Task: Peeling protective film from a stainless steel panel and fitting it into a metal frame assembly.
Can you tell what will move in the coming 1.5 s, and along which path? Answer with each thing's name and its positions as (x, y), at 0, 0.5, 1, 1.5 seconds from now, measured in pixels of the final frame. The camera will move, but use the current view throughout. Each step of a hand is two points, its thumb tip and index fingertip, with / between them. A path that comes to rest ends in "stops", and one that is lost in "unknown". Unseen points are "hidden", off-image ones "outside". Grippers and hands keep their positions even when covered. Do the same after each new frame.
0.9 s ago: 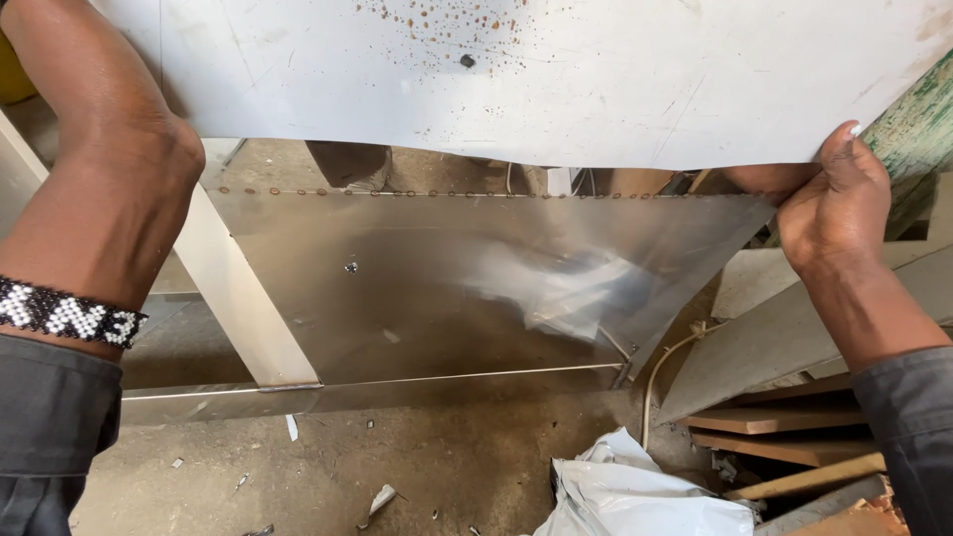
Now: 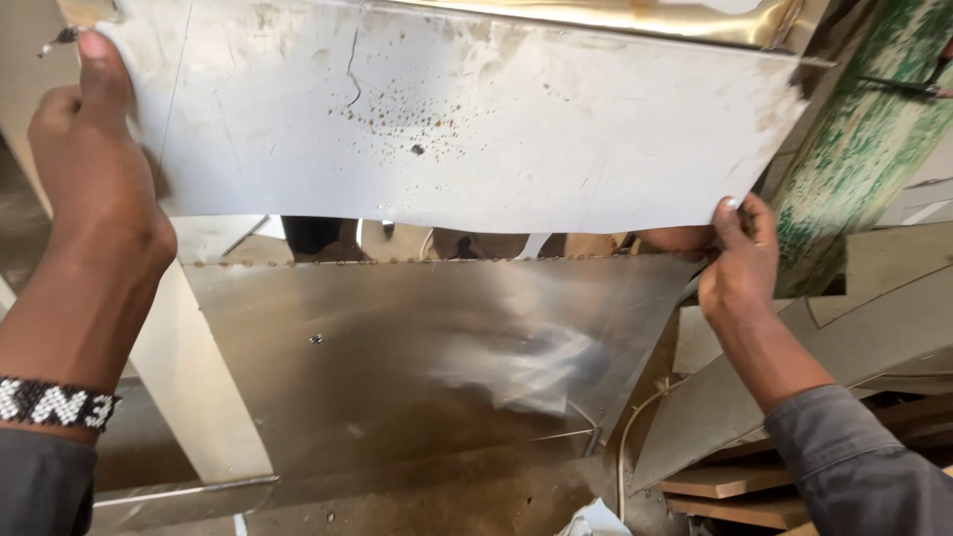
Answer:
steel panel with white protective film: (454, 127) (438, 120) (474, 141) (501, 150)
left hand: (86, 37)/(94, 115) (135, 86)/(81, 79) (155, 116)/(60, 43) (148, 122)/outside
right hand: (725, 204)/(741, 192) (716, 202)/(729, 198) (707, 212)/(756, 169) (715, 205)/(727, 193)

